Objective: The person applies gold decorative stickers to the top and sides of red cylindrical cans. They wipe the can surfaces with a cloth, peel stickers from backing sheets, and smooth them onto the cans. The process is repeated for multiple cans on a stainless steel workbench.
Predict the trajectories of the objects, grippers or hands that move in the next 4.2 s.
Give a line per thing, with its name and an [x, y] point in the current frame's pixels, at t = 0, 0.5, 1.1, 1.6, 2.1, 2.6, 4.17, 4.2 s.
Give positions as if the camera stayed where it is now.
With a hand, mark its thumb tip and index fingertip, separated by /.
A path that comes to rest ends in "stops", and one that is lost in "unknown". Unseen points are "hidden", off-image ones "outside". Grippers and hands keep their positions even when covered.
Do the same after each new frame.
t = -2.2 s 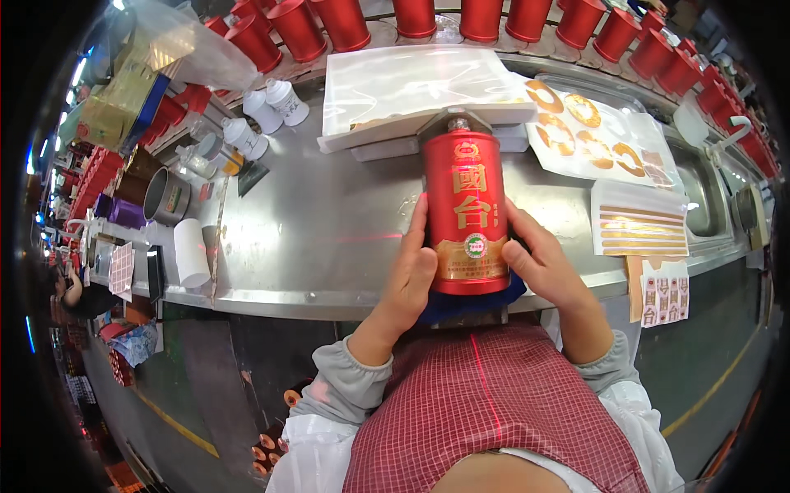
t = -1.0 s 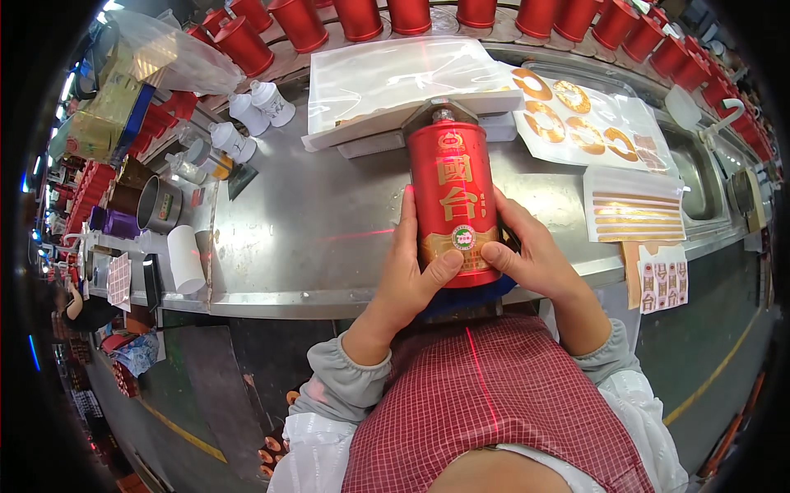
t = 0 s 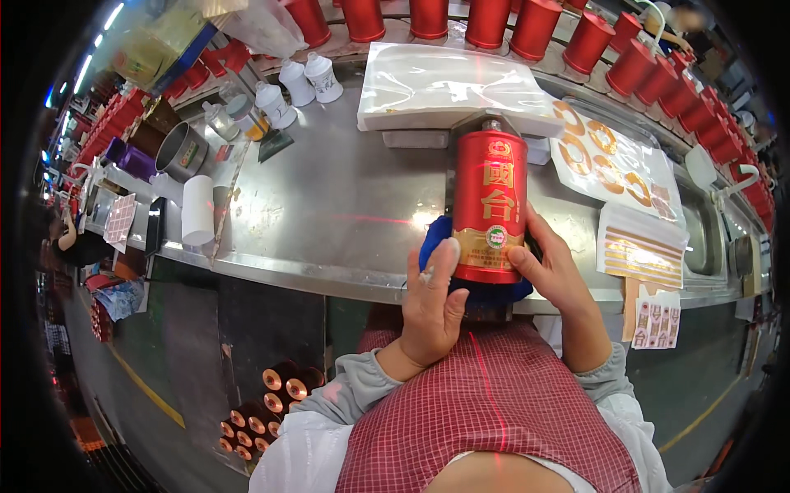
wide gold band sticker: [486, 250] [485, 249] [490, 251] [517, 254] [519, 252] [512, 254] [487, 253] [483, 252]
left hand: [465, 289]/[446, 244] [482, 280]/[446, 221] [469, 281]/[454, 230] [473, 281]/[496, 229] [480, 282]/[501, 236] [486, 285]/[470, 222] [475, 280]/[469, 223] [475, 270]/[463, 212]
right hand: [509, 252]/[521, 198] [513, 249]/[521, 199] [525, 258]/[522, 248] [551, 253]/[554, 254] [551, 250]/[555, 255] [551, 259]/[552, 261] [493, 295]/[514, 231] [493, 294]/[515, 231]

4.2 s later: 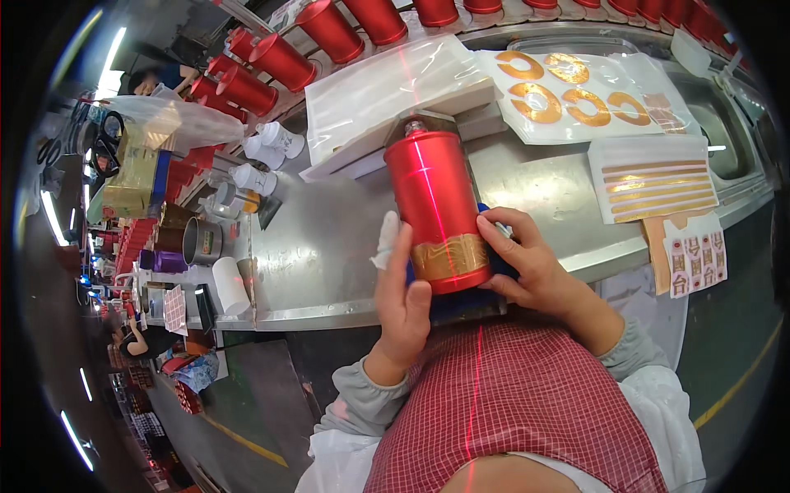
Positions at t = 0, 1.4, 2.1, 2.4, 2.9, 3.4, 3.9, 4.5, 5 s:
dark green scraper: hidden hidden [501, 275] [513, 257] [509, 255] [472, 298] [474, 304] [488, 190] [496, 192]
left hand: [435, 282]/[413, 227] [442, 253]/[406, 205] [467, 298]/[438, 247] [464, 294]/[450, 253] [468, 293]/[443, 236] [466, 286]/[416, 229] [470, 290]/[413, 231] [460, 290]/[420, 250] [454, 284]/[453, 270]
right hand: [486, 289]/[478, 223] [480, 288]/[469, 228] [504, 264]/[491, 239] [511, 252]/[503, 227] [504, 254]/[503, 228] [487, 287]/[487, 276] [484, 283]/[483, 266] [480, 226]/[484, 207] [485, 222]/[493, 200]

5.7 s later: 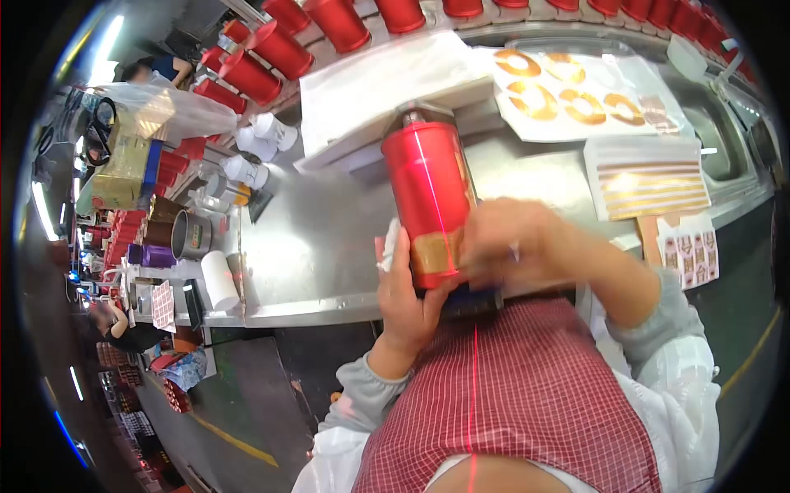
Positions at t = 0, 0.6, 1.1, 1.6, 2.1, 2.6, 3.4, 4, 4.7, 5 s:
dark green scraper: [484, 265] [471, 192] [475, 196] [477, 193] [479, 196] [476, 188] [484, 274] [478, 189] [477, 190] [480, 257]
right hand: [467, 231]/[466, 217] [467, 223]/[471, 204] [473, 232]/[478, 217] [480, 252]/[473, 235] [483, 240]/[482, 224] [480, 217]/[479, 203] [481, 250]/[481, 234] [479, 239]/[479, 224] [480, 233]/[479, 215] [482, 247]/[485, 233]

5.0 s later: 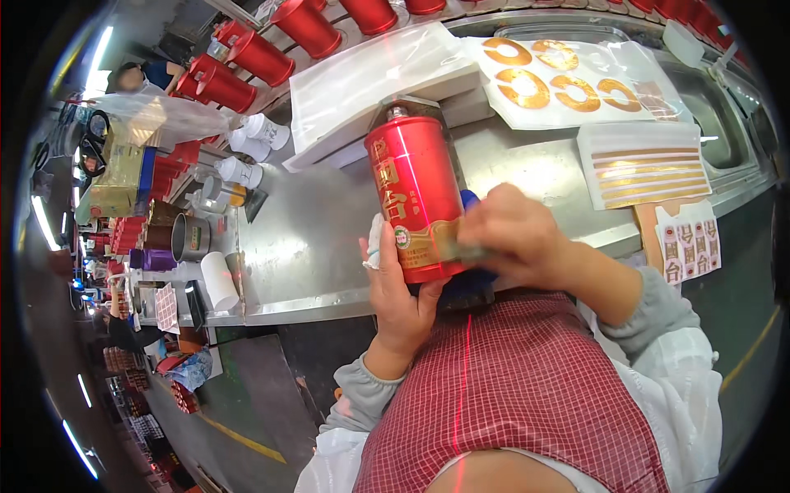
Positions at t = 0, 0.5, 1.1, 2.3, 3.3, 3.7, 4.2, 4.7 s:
dark green scraper: [467, 253] [468, 273] [469, 193] [474, 203] [470, 187] [462, 279] [469, 270] [462, 270]
right hand: [469, 242]/[471, 228] [465, 244]/[462, 227] [469, 234]/[467, 219] [473, 241]/[470, 225] [468, 233]/[465, 216] [471, 255]/[465, 243] [474, 253]/[472, 238] [447, 246]/[447, 227]

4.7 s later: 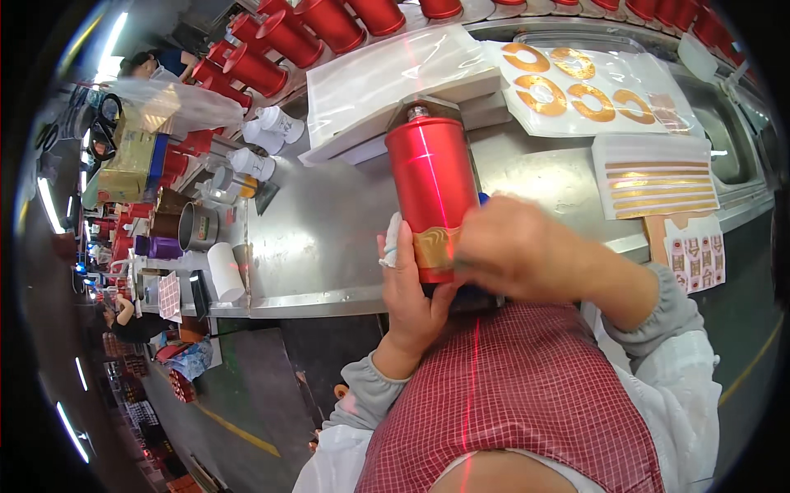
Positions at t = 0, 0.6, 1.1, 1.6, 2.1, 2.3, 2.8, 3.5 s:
dark green scraper: [476, 272] [482, 223] [485, 236] [489, 265] [477, 281] [482, 269] [482, 256] [472, 211]
right hand: [462, 249]/[463, 229] [480, 243]/[486, 233] [482, 262]/[480, 247] [485, 263]/[484, 252] [482, 265]/[479, 256] [481, 254]/[481, 243] [482, 252]/[484, 233] [480, 242]/[483, 221]

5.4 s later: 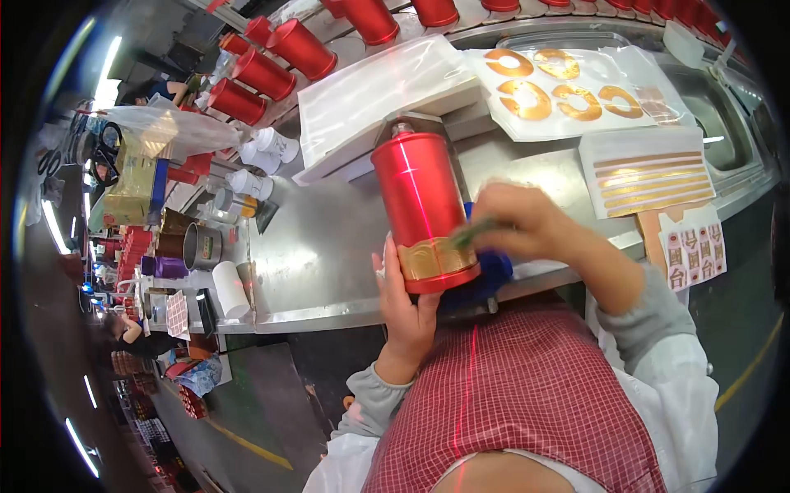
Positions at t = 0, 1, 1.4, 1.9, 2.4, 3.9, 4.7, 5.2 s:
red cylindrical can with gold lettering: [423, 211] [416, 215] [407, 233] [403, 245] [411, 249] [425, 215] stops
wide gold band sticker: [437, 258] [426, 259] [420, 281] [420, 299] [429, 305] [440, 266] stops
dark green scraper: [475, 232] hidden hidden hidden hidden [471, 181] [469, 177] [467, 175]
small rectangular gold text sticker: hidden hidden [637, 92] [630, 72] [620, 59] [429, 197] stops
left hand: [441, 286]/[388, 241] [422, 285]/[377, 242] [416, 292]/[366, 259] [424, 307]/[362, 268] [426, 305]/[375, 268] [412, 197]/[381, 169] [379, 189]/[382, 167] [414, 193]/[385, 164]
right hand: [477, 247]/[480, 232] [659, 131]/[639, 110] [647, 101]/[632, 94] [626, 68]/[623, 58] [621, 52]/[624, 47] [434, 203]/[452, 172] [435, 185]/[455, 173] [430, 195]/[457, 173]

